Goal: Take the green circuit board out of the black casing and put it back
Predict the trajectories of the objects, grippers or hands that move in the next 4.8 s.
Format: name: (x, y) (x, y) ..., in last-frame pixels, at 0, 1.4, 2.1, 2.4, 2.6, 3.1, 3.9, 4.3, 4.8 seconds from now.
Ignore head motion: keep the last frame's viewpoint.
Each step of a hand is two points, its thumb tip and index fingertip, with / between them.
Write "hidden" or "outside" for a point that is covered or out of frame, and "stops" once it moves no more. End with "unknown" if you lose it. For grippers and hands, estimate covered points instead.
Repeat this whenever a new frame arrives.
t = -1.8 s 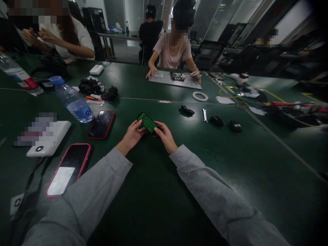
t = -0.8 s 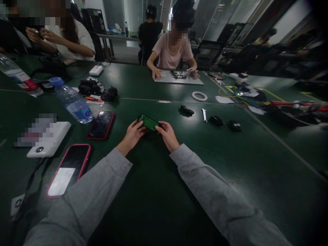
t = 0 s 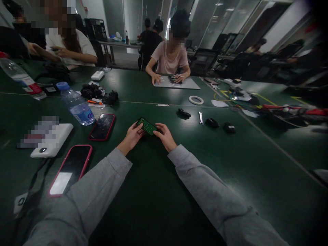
black plastic casing: (146, 128) (146, 132) (156, 123) (156, 125) (158, 125) (162, 127) (169, 126) stops
left hand: (143, 124)/(142, 121) (140, 120)/(150, 126) (137, 120)/(147, 123) (136, 120)/(146, 122) (136, 119)/(146, 122) (140, 120)/(147, 124) (139, 116)/(146, 118) (144, 126)/(144, 120) (141, 137)/(139, 129)
right hand: (153, 132)/(156, 125) (144, 137)/(148, 128) (155, 126)/(159, 120) (158, 125)/(160, 120) (162, 124)/(161, 122) (167, 126)/(166, 125) (146, 138)/(148, 124) (151, 134)/(151, 126) (154, 137)/(151, 127)

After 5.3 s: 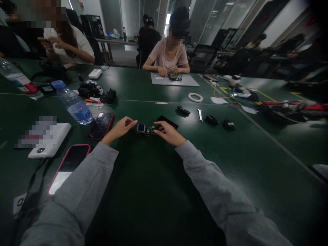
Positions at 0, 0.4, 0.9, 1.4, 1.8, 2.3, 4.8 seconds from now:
left hand: (136, 124)/(134, 123) (140, 129)/(137, 130) (138, 135)/(137, 129) (136, 123)/(134, 129) (139, 124)/(136, 129) (139, 127)/(136, 128) (149, 119)/(148, 107)
right hand: (155, 132)/(153, 125) (154, 131)/(155, 129) (153, 135)/(153, 131) (154, 129)/(152, 124) (150, 132)/(149, 126) (152, 131)/(150, 130) (239, 83)/(177, 72)

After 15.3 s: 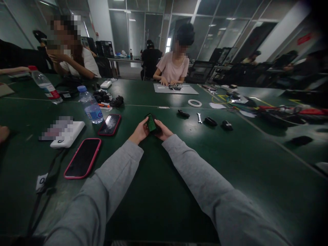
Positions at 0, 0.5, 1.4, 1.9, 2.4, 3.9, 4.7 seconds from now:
left hand: (148, 117)/(152, 118) (150, 116)/(151, 116) (152, 115)/(153, 115) (155, 119)/(154, 114) (155, 121)/(153, 113) (151, 116)/(153, 116) (151, 116)/(154, 116)

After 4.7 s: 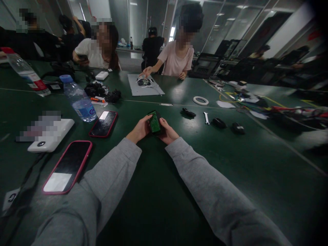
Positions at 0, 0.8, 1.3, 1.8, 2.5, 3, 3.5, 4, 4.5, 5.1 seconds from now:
black plastic casing: (155, 124) (158, 122) (158, 121) (159, 122) (170, 119) (171, 121) (171, 122) (178, 123) stops
left hand: (153, 116)/(156, 115) (148, 112)/(148, 111) (150, 118)/(151, 115) (149, 118)/(150, 119) (149, 120)/(150, 121) (149, 122)/(149, 122) (148, 120)/(148, 121) (147, 117)/(147, 115) (140, 112)/(142, 113) (141, 111)/(144, 113)
right hand: (159, 118)/(160, 119) (158, 118)/(162, 116) (157, 119)/(160, 116) (158, 119)/(161, 117) (169, 116)/(172, 116) (171, 117)/(173, 118) (166, 116)/(166, 113) (155, 129)/(153, 118) (156, 126)/(155, 118) (159, 124)/(161, 117)

